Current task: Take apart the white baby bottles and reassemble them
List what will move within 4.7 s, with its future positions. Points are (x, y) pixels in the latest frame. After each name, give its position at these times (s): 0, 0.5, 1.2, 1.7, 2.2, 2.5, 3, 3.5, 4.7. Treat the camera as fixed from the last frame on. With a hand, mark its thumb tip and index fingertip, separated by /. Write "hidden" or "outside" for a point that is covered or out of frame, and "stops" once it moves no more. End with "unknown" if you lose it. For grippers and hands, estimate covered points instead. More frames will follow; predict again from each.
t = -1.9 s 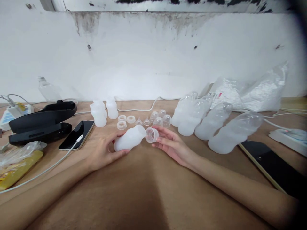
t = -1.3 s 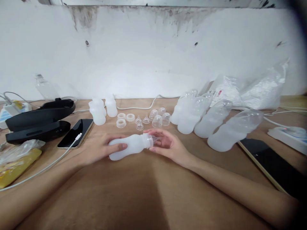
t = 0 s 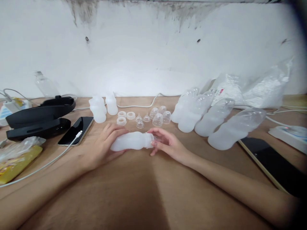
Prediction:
white baby bottle: (130, 141) (131, 139) (133, 138) (134, 138) (133, 138) (134, 138) (134, 138) (133, 139) (124, 131)
bottle collar with fitted nipple: (151, 141) (152, 140) (153, 139) (154, 139) (153, 139) (154, 138) (154, 138) (152, 139) (140, 122)
left hand: (126, 146)/(130, 133) (122, 137)/(124, 124) (121, 140)/(124, 127) (120, 139)/(125, 129) (120, 137)/(124, 126) (123, 147)/(126, 128) (123, 149)/(125, 129) (119, 144)/(127, 132) (117, 141)/(120, 125)
right hand: (151, 143)/(147, 134) (152, 144)/(146, 133) (152, 143)/(148, 131) (152, 142)/(148, 131) (151, 143)/(147, 131) (152, 143)/(148, 130) (152, 144)/(148, 130) (150, 142)/(146, 130) (166, 120)/(160, 120)

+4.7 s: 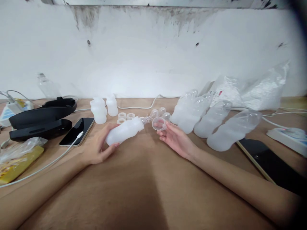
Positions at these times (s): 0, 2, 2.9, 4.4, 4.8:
white baby bottle: (124, 132) hidden (205, 129) stops
bottle collar with fitted nipple: (140, 123) hidden (219, 113) stops
clear dome cap: (159, 124) hidden (223, 107) stops
translucent screw ring: (121, 121) (121, 121) (121, 121) (123, 134) (129, 135)
clear silicone nipple: (140, 126) (140, 126) (140, 126) (139, 124) (145, 134)
left hand: (117, 142)/(120, 126) (135, 163)/(139, 139) (130, 173)/(141, 144) (127, 137)/(129, 128) (132, 141)/(132, 129)

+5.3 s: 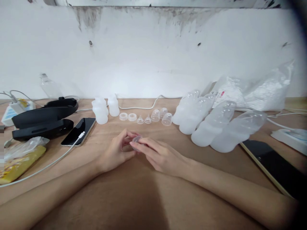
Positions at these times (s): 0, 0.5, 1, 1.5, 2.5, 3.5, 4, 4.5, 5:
translucent screw ring: (135, 141) (139, 143) (140, 144) (140, 145) (141, 148) (140, 149) (140, 146) (139, 147) (140, 144)
clear silicone nipple: (138, 139) (139, 143) (140, 147) (140, 147) (141, 147) (140, 147) (140, 146) (139, 147) (140, 144)
left hand: (140, 151)/(137, 141) (139, 150)/(136, 139) (140, 146)/(140, 142) (138, 148)/(137, 146) (142, 142)/(139, 147) (143, 154)/(139, 149) (140, 148)/(135, 147) (137, 144)/(135, 144) (141, 147)/(138, 142)
right hand: (147, 152)/(131, 145) (143, 140)/(138, 138) (141, 150)/(139, 142) (143, 149)/(139, 142) (141, 142)/(141, 146) (141, 152)/(141, 142) (141, 149)/(144, 144) (141, 145)/(143, 145) (142, 146)/(144, 143)

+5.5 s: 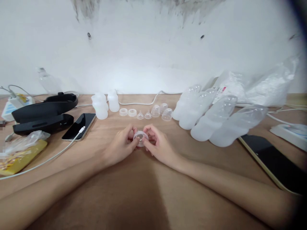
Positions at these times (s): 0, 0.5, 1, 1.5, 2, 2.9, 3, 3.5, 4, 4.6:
translucent screw ring: (141, 139) (140, 140) (140, 137) (155, 128) (157, 127) (154, 138) (155, 139) (156, 136) (158, 134) (157, 134)
clear silicone nipple: (141, 138) (140, 136) (145, 133) (159, 128) (161, 128) (161, 139) (162, 139) (163, 137) stops
white baby bottle: (101, 109) (101, 109) (101, 108) (131, 126) (133, 129) (137, 138) (137, 138) (137, 135) (138, 135) (138, 133)
left hand: (141, 138)/(138, 138) (138, 142)/(136, 139) (106, 111)/(92, 99) (132, 134)/(129, 119) (134, 139)/(133, 124) (133, 144)/(139, 132) (135, 148)/(139, 131) (132, 142)/(135, 131) (131, 141)/(132, 127) (131, 137)/(133, 125)
right hand: (142, 139)/(144, 136) (141, 137)/(144, 131) (144, 140)/(140, 130) (159, 129)/(155, 122) (162, 130)/(158, 122) (153, 146)/(149, 130) (154, 147)/(149, 132) (155, 140)/(150, 130) (156, 139)/(152, 129) (155, 141)/(151, 127)

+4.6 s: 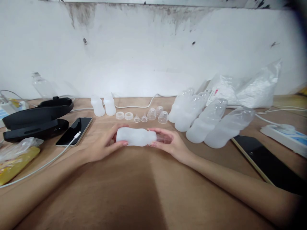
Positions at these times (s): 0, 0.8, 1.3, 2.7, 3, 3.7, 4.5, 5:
translucent screw ring: (153, 137) (151, 142) (142, 123) (139, 126) (144, 133) (146, 135) (172, 105) (172, 105)
clear silicone nipple: (159, 138) (157, 142) (149, 121) (145, 124) (151, 132) (153, 134) hidden hidden
white baby bottle: (134, 137) (132, 143) (125, 130) (122, 130) (125, 136) (147, 126) (168, 116) (169, 115)
clear dome cap: (163, 117) (163, 117) (163, 117) (155, 124) (153, 132) (155, 134) (174, 101) (175, 100)
left hand: (127, 141)/(129, 129) (129, 153)/(132, 135) (123, 138)/(122, 125) (121, 133)/(119, 127) (124, 140)/(123, 131) unknown
right hand: (151, 144)/(147, 130) (149, 150)/(145, 134) (157, 119)/(158, 108) (159, 123)/(155, 119) (150, 140)/(148, 124) (149, 143)/(145, 128) (167, 107)/(166, 98) (169, 104)/(168, 97)

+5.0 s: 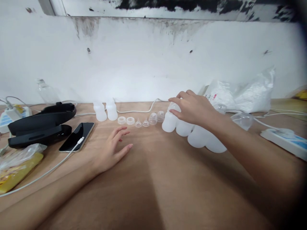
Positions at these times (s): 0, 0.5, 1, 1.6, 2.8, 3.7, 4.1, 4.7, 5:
translucent screw ring: (130, 121) (130, 121) (130, 121) (130, 121) (131, 141) (136, 149) (137, 149) (140, 154) (138, 150)
clear silicone nipple: (146, 123) (146, 123) (146, 123) (146, 123) (144, 144) (137, 148) (137, 149) (140, 153) (138, 149)
left hand: (130, 145)/(132, 133) (132, 184)/(143, 150) (133, 185)/(143, 151) (132, 180)/(142, 149) (135, 147)/(132, 136) (138, 156)/(137, 141) (139, 156)/(140, 142) (139, 150)/(139, 154) (139, 153)/(135, 149)
right hand: (170, 110)/(169, 102) (156, 177)/(142, 149) (156, 177)/(143, 151) (153, 170)/(143, 148) (146, 148)/(144, 143) (146, 155)/(134, 152) (140, 146)/(137, 145) (142, 150)/(142, 152) (142, 154)/(143, 149)

